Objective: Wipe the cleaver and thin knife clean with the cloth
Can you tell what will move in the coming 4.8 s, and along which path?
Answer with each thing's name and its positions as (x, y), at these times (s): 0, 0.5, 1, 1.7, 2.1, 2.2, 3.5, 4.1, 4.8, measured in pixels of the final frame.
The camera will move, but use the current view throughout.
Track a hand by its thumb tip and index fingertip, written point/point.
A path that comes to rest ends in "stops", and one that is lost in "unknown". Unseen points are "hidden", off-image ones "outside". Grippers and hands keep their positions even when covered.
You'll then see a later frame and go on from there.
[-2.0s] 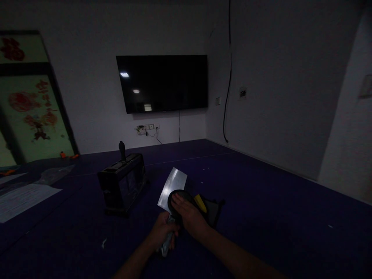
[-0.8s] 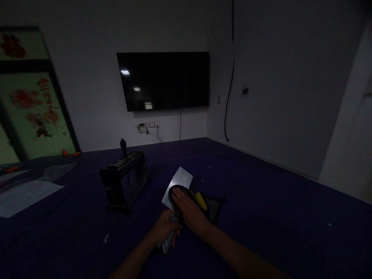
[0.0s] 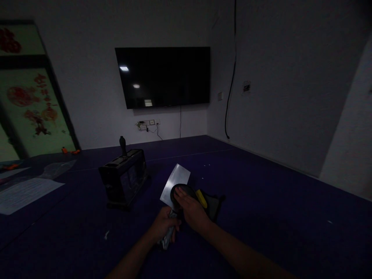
left hand: (181, 223)/(179, 220) (181, 227)/(182, 225) (184, 225)/(182, 222) (182, 225)/(180, 223) (183, 229)/(183, 226) stops
right hand: (186, 208)/(172, 195) (180, 210)/(166, 200) (186, 204)/(173, 189) (185, 206)/(172, 195) (177, 202)/(173, 187) (179, 201)/(174, 186) (179, 201)/(174, 186) (186, 198)/(181, 183) (181, 199)/(177, 184)

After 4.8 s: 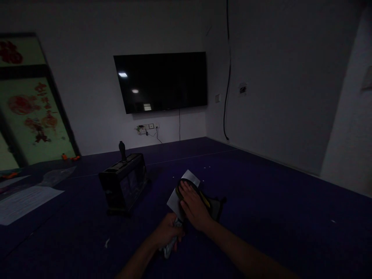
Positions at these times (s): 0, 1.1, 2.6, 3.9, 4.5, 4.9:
steel cleaver: (178, 205) (178, 204) (182, 206) (168, 196) stops
gray and yellow cloth: (205, 201) (206, 201) (209, 194) (201, 201) (207, 202) (207, 204)
left hand: (184, 234)/(183, 231) (183, 235)/(189, 223) (185, 240)/(192, 221) (180, 222)/(179, 221) (171, 211)/(181, 210) (174, 211)/(180, 213)
right hand: (182, 203)/(177, 188) (191, 203)/(180, 188) (191, 189)/(192, 174) (183, 217)/(169, 210) (190, 204)/(180, 203) (194, 201)/(184, 198)

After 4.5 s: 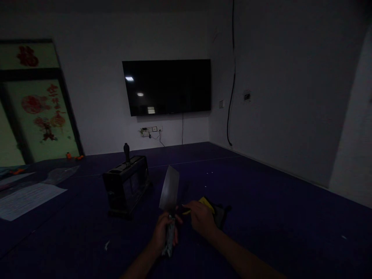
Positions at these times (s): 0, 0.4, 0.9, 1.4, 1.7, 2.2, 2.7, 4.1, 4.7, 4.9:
steel cleaver: (169, 200) (172, 201) (180, 201) (179, 200) (179, 203) (179, 202) (171, 199) stops
gray and yellow cloth: (209, 209) (210, 211) (210, 213) (209, 215) (207, 218) (205, 218) (204, 214) (204, 209) stops
left hand: (173, 217)/(182, 216) (176, 217)/(182, 218) (179, 217)/(171, 200) unknown
right hand: (192, 210)/(182, 208) (196, 206)/(186, 203) (196, 207)/(189, 204) (189, 200)/(191, 207) (187, 202)/(188, 204) (188, 202)/(188, 203) (190, 208)/(187, 199) (187, 212)/(179, 199) (187, 221)/(175, 212) (187, 219)/(176, 209)

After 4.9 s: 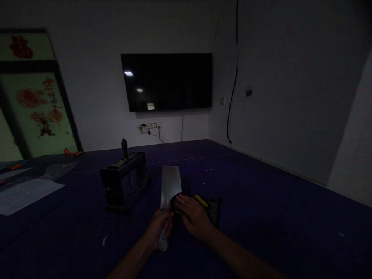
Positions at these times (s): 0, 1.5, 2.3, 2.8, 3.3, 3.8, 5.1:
steel cleaver: (170, 198) (176, 201) (177, 201) (181, 207) stops
left hand: (173, 213)/(168, 223) (177, 219)/(173, 223) (178, 220)/(174, 226) (181, 229)/(175, 233) (180, 229)/(175, 230) (180, 226)/(174, 229) (178, 227)/(171, 232)
right hand: (185, 215)/(174, 205) (187, 201)/(184, 187) (190, 205)/(183, 193) (194, 194)/(195, 179) (194, 194)/(195, 179) (192, 196)/(190, 183) (192, 194)/(192, 181)

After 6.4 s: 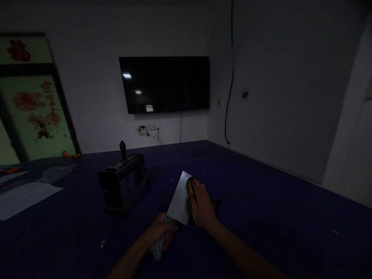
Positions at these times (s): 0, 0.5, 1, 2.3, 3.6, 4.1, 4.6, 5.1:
steel cleaver: (178, 207) (177, 207) (173, 201) (176, 205) (179, 207) (177, 205) (179, 196) (179, 196)
left hand: (178, 228)/(172, 232) (179, 227)/(171, 232) (175, 219)/(171, 223) (177, 224)/(173, 228) (178, 228)/(175, 228) (178, 224)/(173, 227) (178, 223)/(173, 230) (177, 224)/(170, 235)
right hand: (192, 194)/(190, 182) (191, 196)/(189, 183) (185, 215)/(173, 200) (184, 205)/(178, 192) (192, 196)/(188, 183) (189, 200)/(184, 186) (182, 222)/(169, 210) (179, 227)/(166, 213)

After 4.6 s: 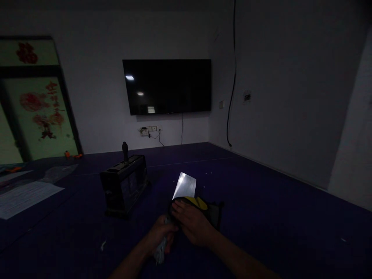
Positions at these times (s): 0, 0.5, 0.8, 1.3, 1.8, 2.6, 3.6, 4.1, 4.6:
steel cleaver: (180, 198) (180, 199) (181, 199) (181, 198) (181, 202) (182, 198) (182, 212) (183, 204) (182, 212)
left hand: (179, 227)/(175, 233) (178, 227)/(171, 238) (178, 228)/(172, 238) (179, 228)/(172, 237) (179, 229)/(176, 231) (179, 228)/(176, 232) (181, 234)/(178, 235) (181, 229)/(175, 234) (180, 234)/(177, 236)
right hand: (183, 225)/(171, 213) (180, 230)/(167, 216) (179, 230)/(167, 214) (180, 229)/(168, 214) (181, 218)/(172, 204) (181, 226)/(170, 211) (185, 208)/(180, 193) (181, 218)/(173, 202) (186, 208)/(180, 193)

